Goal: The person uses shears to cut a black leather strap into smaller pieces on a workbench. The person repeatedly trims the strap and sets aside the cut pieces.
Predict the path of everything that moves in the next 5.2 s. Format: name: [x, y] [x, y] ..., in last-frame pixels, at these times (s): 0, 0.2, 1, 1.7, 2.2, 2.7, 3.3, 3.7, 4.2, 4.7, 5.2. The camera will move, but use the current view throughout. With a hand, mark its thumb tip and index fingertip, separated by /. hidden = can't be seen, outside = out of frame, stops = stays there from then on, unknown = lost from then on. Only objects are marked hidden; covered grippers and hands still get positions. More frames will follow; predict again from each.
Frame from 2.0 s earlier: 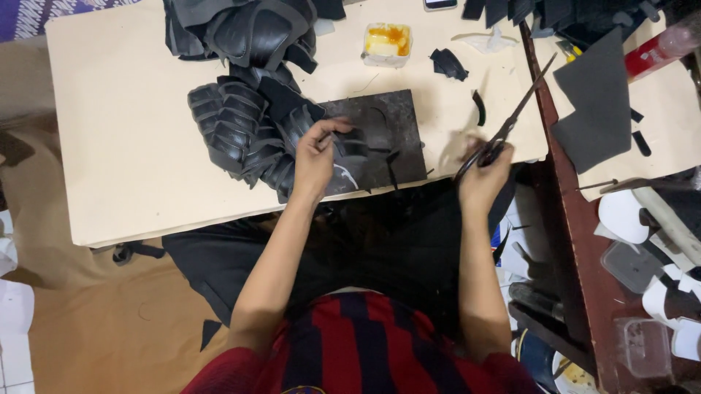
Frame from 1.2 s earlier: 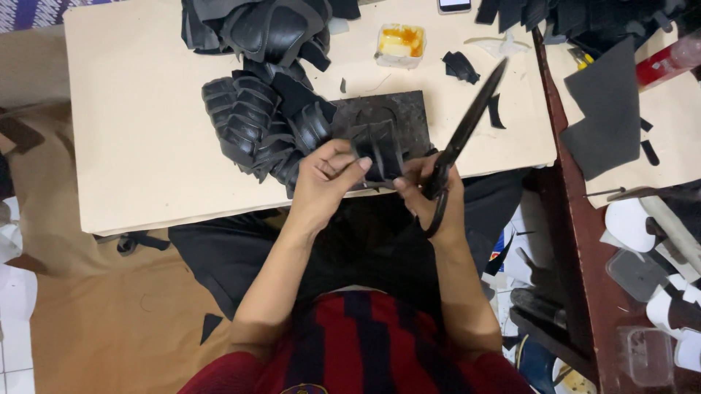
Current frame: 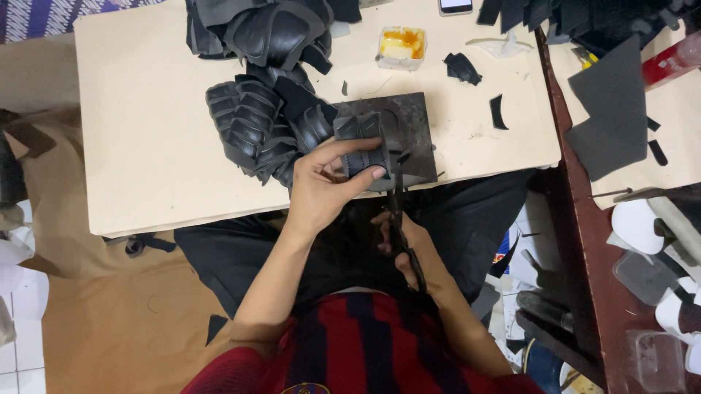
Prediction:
large black shears: [396, 206] [398, 208] [401, 209] [405, 222] [410, 225] [451, 172] [446, 167] [390, 207] [393, 206] [397, 208] [397, 211]
short black leather strap piece: [364, 148] [360, 146] [363, 147] [374, 166] [386, 184] [375, 199] [356, 129] [356, 124] [357, 130] [364, 129] [373, 138]
left hand: [381, 171]/[372, 142] [378, 170]/[372, 140] [376, 164]/[366, 132] [387, 188]/[380, 155] [400, 197]/[391, 158] [384, 219]/[393, 156] [377, 155]/[371, 138] [370, 152]/[359, 131] [375, 156]/[362, 136] [377, 157]/[362, 133] [376, 165]/[363, 127]
right hand: [401, 261]/[373, 225] [413, 270]/[381, 237] [414, 281]/[393, 255] [416, 274]/[385, 257] [405, 264]/[387, 249] [403, 204]/[410, 194] [400, 183]/[405, 175] [390, 259]/[372, 244] [397, 266]/[381, 249] [395, 267]/[390, 259] [408, 280]/[388, 255]

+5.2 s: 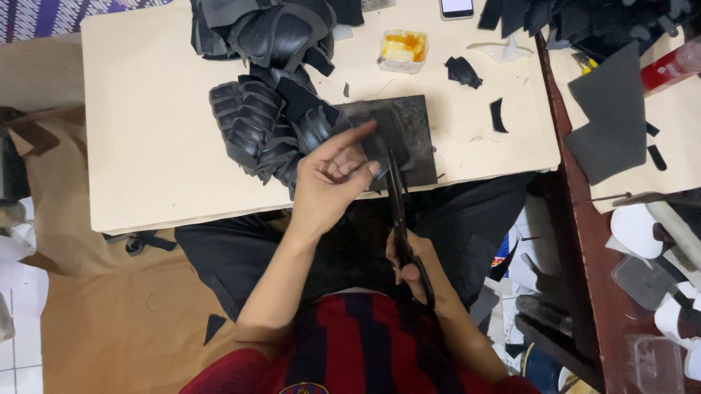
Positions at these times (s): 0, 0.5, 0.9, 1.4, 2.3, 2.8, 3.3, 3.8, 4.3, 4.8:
large black shears: [399, 213] [398, 214] [400, 215] [403, 220] [399, 189] [396, 190] [398, 185] [411, 157] [491, 129] [502, 144]
short black leather strap piece: [376, 140] [387, 152] [394, 157] [409, 165] [384, 162] stops
narrow black leather strip: hidden hidden hidden [391, 171] [379, 136] [382, 148] [382, 146] [386, 145] [400, 159] [415, 155]
left hand: [378, 167]/[366, 129] [378, 176]/[377, 132] [386, 171]/[384, 130] [397, 185]/[390, 139] [380, 139]/[383, 132] [383, 149]/[386, 152] [382, 147]/[387, 150] [377, 144]/[382, 137] [378, 156]/[381, 136] [388, 150]/[386, 132]
right hand: [409, 282]/[389, 258] [412, 278]/[392, 263] [409, 272]/[385, 254] [419, 267]/[378, 241] [398, 227]/[385, 225] [408, 225]/[378, 210] [406, 209]/[388, 213] [401, 168]/[393, 193] [422, 159]/[444, 149] [438, 166]/[457, 161]

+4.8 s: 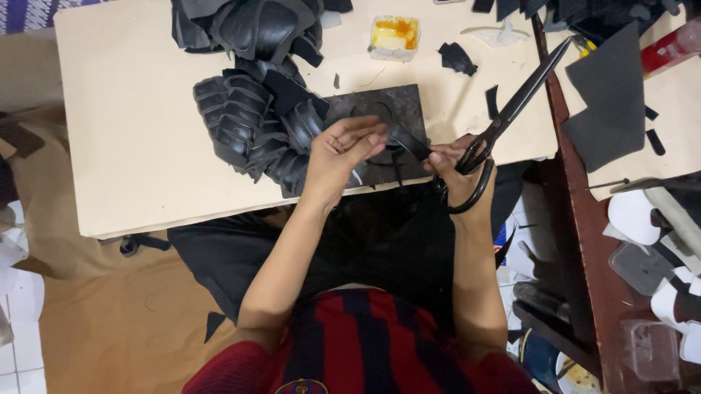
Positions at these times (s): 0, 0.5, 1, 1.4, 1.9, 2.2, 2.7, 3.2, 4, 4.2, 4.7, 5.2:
large black shears: [497, 127] [499, 134] [503, 136] [514, 78] [471, 135] [456, 140] [413, 209] [393, 219] [398, 221] [427, 195] [477, 173] [377, 209]
short black leather strap piece: [378, 151] [381, 147] [383, 144] [386, 140] [377, 126] [383, 165] [354, 165] [367, 193] [369, 194] [364, 198] [380, 173] [329, 125]
narrow black leather strip: [407, 141] [410, 153] [439, 127] [463, 62] [459, 68] stops
left hand: [380, 137]/[377, 118] [391, 143]/[389, 137] [379, 144]/[382, 129] [386, 152]/[393, 132] [386, 138]/[370, 117] [400, 184]/[392, 172] [365, 160]/[372, 157] [367, 182]/[367, 181] [375, 184]/[378, 182] [378, 200]/[373, 186] [372, 195]/[368, 186] [349, 158]/[334, 131]
right hand: [432, 152]/[451, 146] [433, 156]/[453, 151] [454, 145]/[474, 142] [515, 75]/[501, 79] [428, 153]/[447, 153] [405, 162]/[431, 150] [410, 244]/[388, 217] [410, 268]/[377, 236] [393, 260]/[393, 259] [431, 222]/[397, 227] [394, 185]/[421, 178] [379, 281]/[365, 242]

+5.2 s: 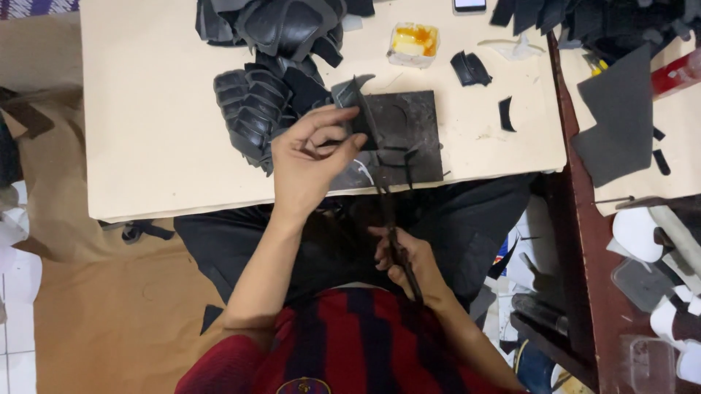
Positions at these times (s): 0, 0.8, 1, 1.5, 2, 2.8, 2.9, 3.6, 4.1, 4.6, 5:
large black shears: [387, 202] [398, 205] [400, 209] [403, 211] [404, 211] [408, 208] [404, 210] [402, 216] [405, 218] [407, 220] [436, 196]
short black leather strap piece: [353, 109] [379, 152] [381, 153] [388, 163] [394, 170] [364, 160] [361, 171] [360, 176] [363, 178] [360, 178] [364, 157]
left hand: [367, 146]/[354, 119] [384, 172]/[377, 137] [387, 172]/[374, 125] [393, 176]/[385, 141] [397, 182]/[391, 147] [372, 164]/[375, 159] [381, 184]/[384, 176] [380, 190]/[380, 189] [381, 194]/[380, 192] [382, 193]/[380, 192] [380, 181]/[378, 170]
right hand: [386, 272]/[372, 235] [415, 261]/[382, 246] [407, 266]/[387, 253] [418, 261]/[382, 247] [431, 237]/[381, 243] [417, 253]/[385, 217] [422, 269]/[382, 224] [427, 272]/[393, 240] [429, 273]/[395, 228] [413, 265]/[403, 267] [429, 224]/[410, 223]

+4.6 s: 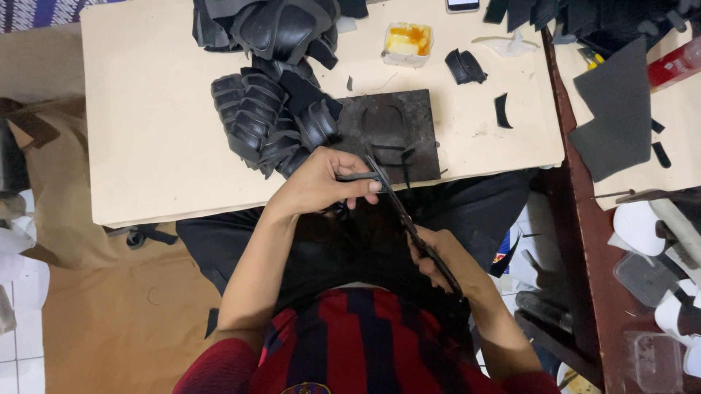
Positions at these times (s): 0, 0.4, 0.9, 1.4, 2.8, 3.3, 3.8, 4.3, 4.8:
large black shears: [405, 219] [434, 194] [460, 162] [411, 213] [395, 210] [401, 210] [397, 186] [411, 168] [455, 142]
short black leather strap piece: [357, 177] [362, 157] [398, 172] [364, 144] [376, 162] [390, 174] [391, 158] [394, 145] [409, 145]
left hand: [379, 192]/[377, 191] [377, 180]/[375, 169] [387, 191]/[379, 185] [371, 156]/[357, 125] [376, 157]/[371, 139] [392, 172]/[387, 151] [390, 152]/[382, 133] [393, 137]/[381, 115] [396, 143]/[395, 135]
right hand: [411, 263]/[403, 265] [427, 222]/[410, 221] [403, 185]/[422, 177] [410, 248]/[387, 220] [408, 263]/[384, 256] [421, 250]/[381, 238] [399, 217]/[384, 225] [403, 180]/[396, 199] [410, 152]/[431, 151]

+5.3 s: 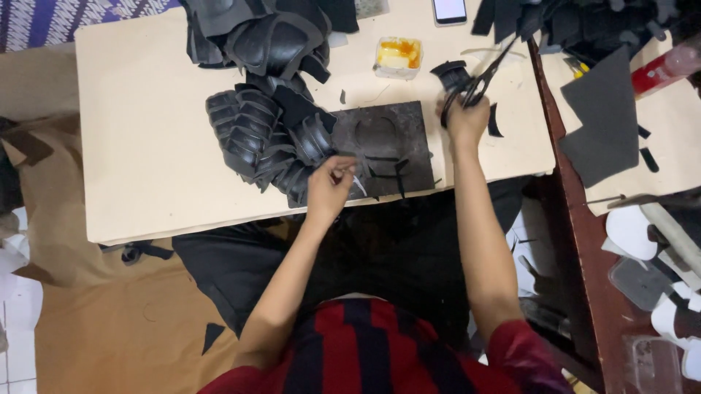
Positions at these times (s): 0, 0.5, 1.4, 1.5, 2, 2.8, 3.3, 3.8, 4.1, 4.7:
large black shears: [482, 79] [424, 178] [441, 154] [457, 149] [458, 152] [387, 210] [389, 212] [392, 213] stops
long ribbed black leather strap: [250, 129] [252, 124] [380, 166] [384, 162] [377, 155] [368, 153] [366, 159] [368, 160] [367, 159] [376, 163]
left hand: [352, 173]/[355, 164] [308, 142]/[299, 123] [387, 203]/[366, 152] [353, 170]/[339, 130] [364, 163]/[325, 114] [375, 169]/[364, 136] [376, 174]/[365, 144] [381, 175]/[369, 144] [381, 175]/[369, 143] [389, 182]/[376, 147]
right hand: [443, 93]/[457, 98] [403, 183]/[412, 180] [395, 165]/[424, 157] [404, 160]/[433, 154] [431, 174]/[435, 168] [398, 258]/[369, 233] [405, 254]/[373, 235] [416, 252]/[377, 247] [402, 253]/[378, 241] [413, 244]/[378, 243]

